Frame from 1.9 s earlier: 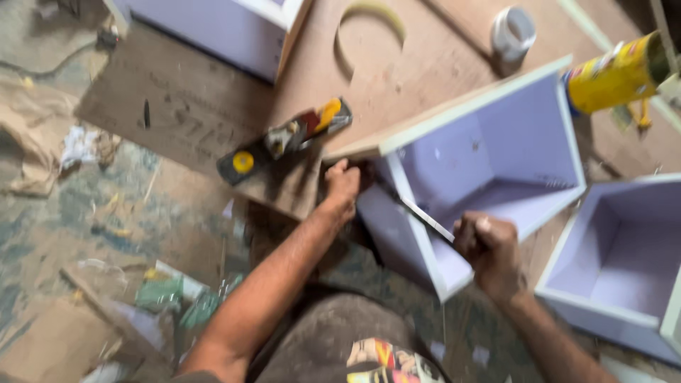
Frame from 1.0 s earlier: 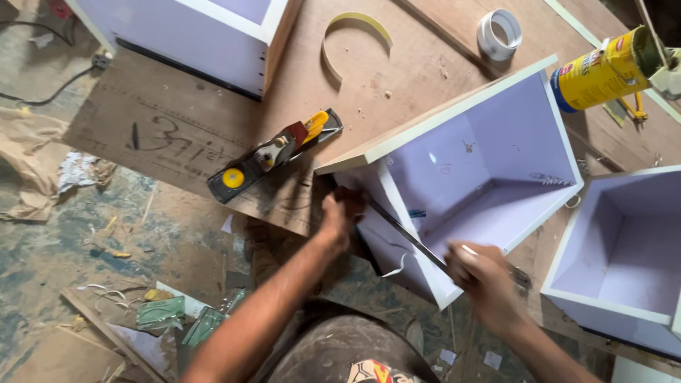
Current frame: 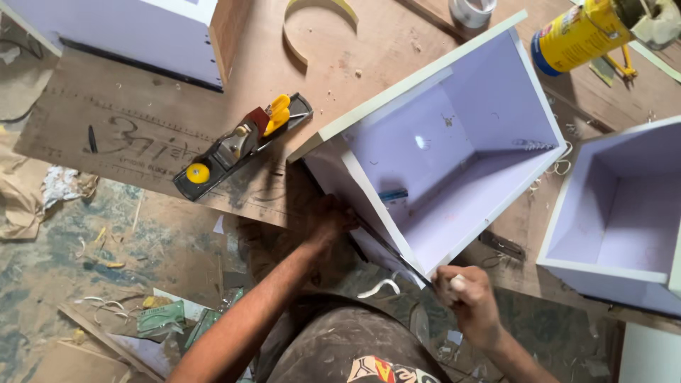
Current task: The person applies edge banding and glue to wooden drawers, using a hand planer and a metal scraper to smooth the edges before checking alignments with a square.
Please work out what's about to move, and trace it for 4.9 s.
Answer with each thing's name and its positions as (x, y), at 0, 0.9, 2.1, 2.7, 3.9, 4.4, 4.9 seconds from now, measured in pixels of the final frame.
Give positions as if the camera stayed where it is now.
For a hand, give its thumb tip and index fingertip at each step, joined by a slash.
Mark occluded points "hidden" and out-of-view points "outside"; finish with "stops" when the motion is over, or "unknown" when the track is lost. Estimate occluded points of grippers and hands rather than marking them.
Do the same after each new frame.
metal try square: (394, 255) hidden (385, 185) (371, 195) (349, 174) (346, 174) (344, 121)
wooden drawer with lavender interior: (442, 154) (442, 154) (442, 154) (442, 154) (442, 154) (442, 154) (448, 141)
left hand: (356, 216)/(353, 214) (362, 220)/(364, 219) (371, 237)/(361, 223) (373, 238)/(375, 225) (375, 241)/(356, 208) (359, 232)/(349, 202) (354, 193)/(307, 112)
right hand: (468, 287)/(468, 306) (460, 290)/(450, 301) (398, 185)/(385, 143) (386, 186)/(373, 159) (361, 160)/(351, 156) (355, 159)/(351, 145) (372, 115)/(377, 107)

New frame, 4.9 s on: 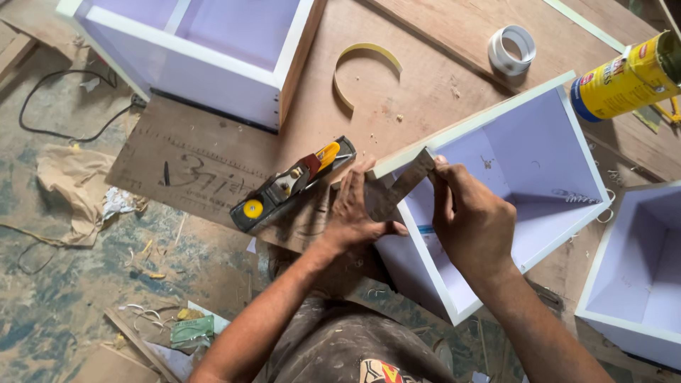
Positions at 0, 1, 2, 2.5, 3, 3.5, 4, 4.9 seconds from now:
metal try square: (411, 178) (409, 167) (490, 293) (474, 323) (532, 353) (610, 367) (541, 350) (553, 347)
wooden drawer with lavender interior: (495, 191) (494, 184) (486, 213) (486, 213) (486, 213) (499, 218) (475, 212) (486, 208)
left hand: (406, 235)/(368, 161) (385, 181)/(375, 158) (351, 206)/(348, 217) (347, 200)/(352, 194) (326, 276)/(327, 283) (488, 341)/(491, 320) (461, 303)/(459, 305) (528, 297)/(552, 280)
right hand: (436, 174)/(441, 168) (442, 186)/(445, 183) (555, 334)/(557, 329) (533, 355)/(531, 348) outside outside outside/(511, 376) outside/(538, 382)

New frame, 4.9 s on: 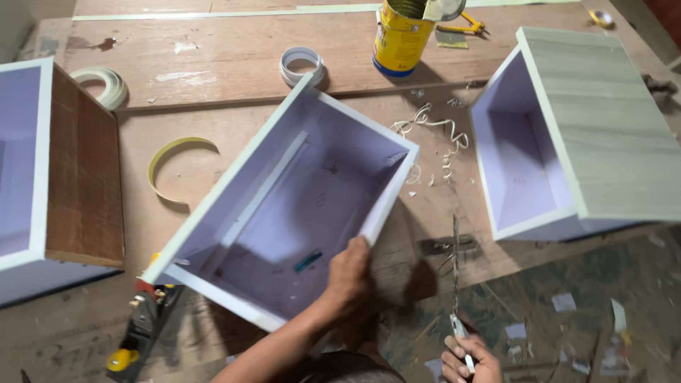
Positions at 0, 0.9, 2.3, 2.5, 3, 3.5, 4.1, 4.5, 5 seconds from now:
metal try square: (455, 279) (420, 249) (428, 237) (429, 234) (431, 232) (422, 233) (421, 232) (485, 209) (488, 226)
wooden drawer with lavender interior: (293, 213) (278, 241) stops
left hand: (369, 261)/(371, 235) (390, 247)/(376, 227) (374, 218)/(382, 209) (391, 212)/(400, 207) (406, 207)/(409, 203) (399, 214)/(400, 207) (398, 212)/(397, 200) (446, 202)/(447, 204) (466, 217)/(449, 231)
right hand: (465, 342)/(463, 322) (499, 303)/(467, 267) (450, 266)/(453, 251) (447, 267)/(446, 258) (439, 265)/(445, 260) (437, 275)/(443, 268) (444, 266)/(445, 258) (567, 227)/(567, 215) (541, 213)/(527, 163)

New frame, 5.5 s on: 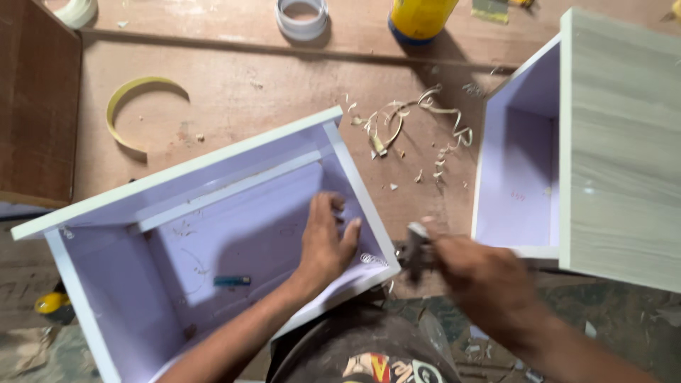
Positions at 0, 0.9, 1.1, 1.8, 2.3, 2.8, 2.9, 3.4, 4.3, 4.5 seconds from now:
metal try square: (415, 251) (402, 243) (401, 232) (378, 183) (366, 155) (356, 151) (358, 140) (394, 147) (373, 264) (363, 230)
wooden drawer with lavender interior: (218, 255) (230, 256) (230, 255) (241, 260) (243, 260) (250, 274) (251, 265) (242, 264) (225, 246) (225, 246)
left hand: (357, 224)/(341, 205) (392, 307)/(380, 265) (385, 310)/(381, 262) (391, 298)/(385, 271) (394, 307)/(382, 276) (397, 306)/(388, 272) (392, 309)/(387, 281) (396, 287)/(379, 259) (406, 255)/(398, 246) (394, 222)/(393, 206)
right hand: (437, 251)/(431, 235) (413, 251)/(398, 215) (402, 244)/(393, 212) (391, 190)/(375, 164) (389, 165)/(371, 143) (372, 151)/(352, 131) (379, 145)/(358, 122) (425, 153)/(429, 125) (405, 257)/(397, 228) (381, 218)/(370, 195)

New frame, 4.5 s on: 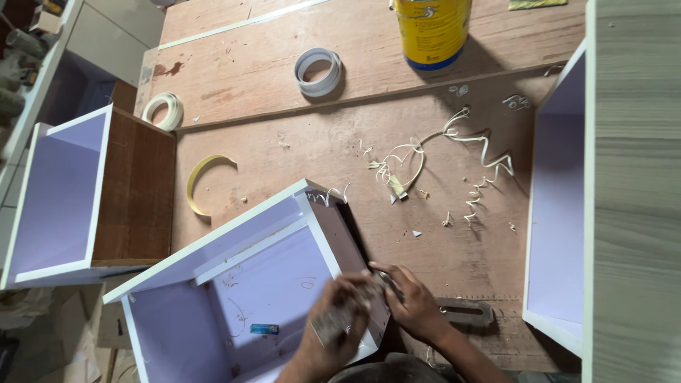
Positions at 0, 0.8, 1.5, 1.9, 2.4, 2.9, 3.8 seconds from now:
metal try square: (349, 309) (340, 231) (341, 229) (341, 230) (429, 310) (398, 310) (369, 272)
wooden drawer with lavender interior: (250, 303) (250, 303) (250, 303) (250, 303) (250, 317) (260, 298) (260, 298)
left hand: (368, 307)/(366, 290) (339, 220)/(300, 184) (334, 202)/(309, 186) (329, 203)/(307, 190) (315, 224)/(286, 203) (333, 314)/(328, 279) (379, 312)/(381, 292)
right hand: (386, 289)/(373, 263) (357, 255)/(357, 239) (364, 253)/(357, 234) (363, 249)/(358, 246) (422, 278)/(422, 271) (435, 336)/(462, 306) (349, 279)/(341, 250)

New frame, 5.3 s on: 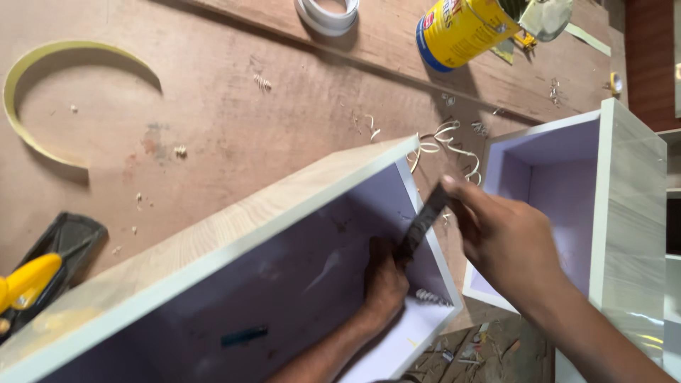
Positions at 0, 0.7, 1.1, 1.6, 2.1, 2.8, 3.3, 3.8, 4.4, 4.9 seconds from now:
metal try square: (421, 223) (418, 197) (402, 194) (396, 195) (390, 245) (407, 198) (399, 197) (390, 192) (397, 188) (392, 238)
left hand: (403, 256)/(395, 251) (398, 242)/(391, 234) (384, 230)/(381, 222) (379, 219)/(377, 217) (422, 274)/(414, 238) (397, 245)/(393, 218) (391, 241)/(384, 213) (391, 251)/(380, 214) (386, 238)/(379, 207) (386, 244)/(382, 233)
right hand: (449, 208)/(442, 173) (455, 181)/(449, 153) (425, 180)/(436, 172) (415, 181)/(430, 175) (458, 263)/(459, 257) (419, 182)/(436, 185) (410, 180)/(423, 164) (397, 172)/(423, 174) (411, 168)/(427, 171) (417, 191)/(433, 171)

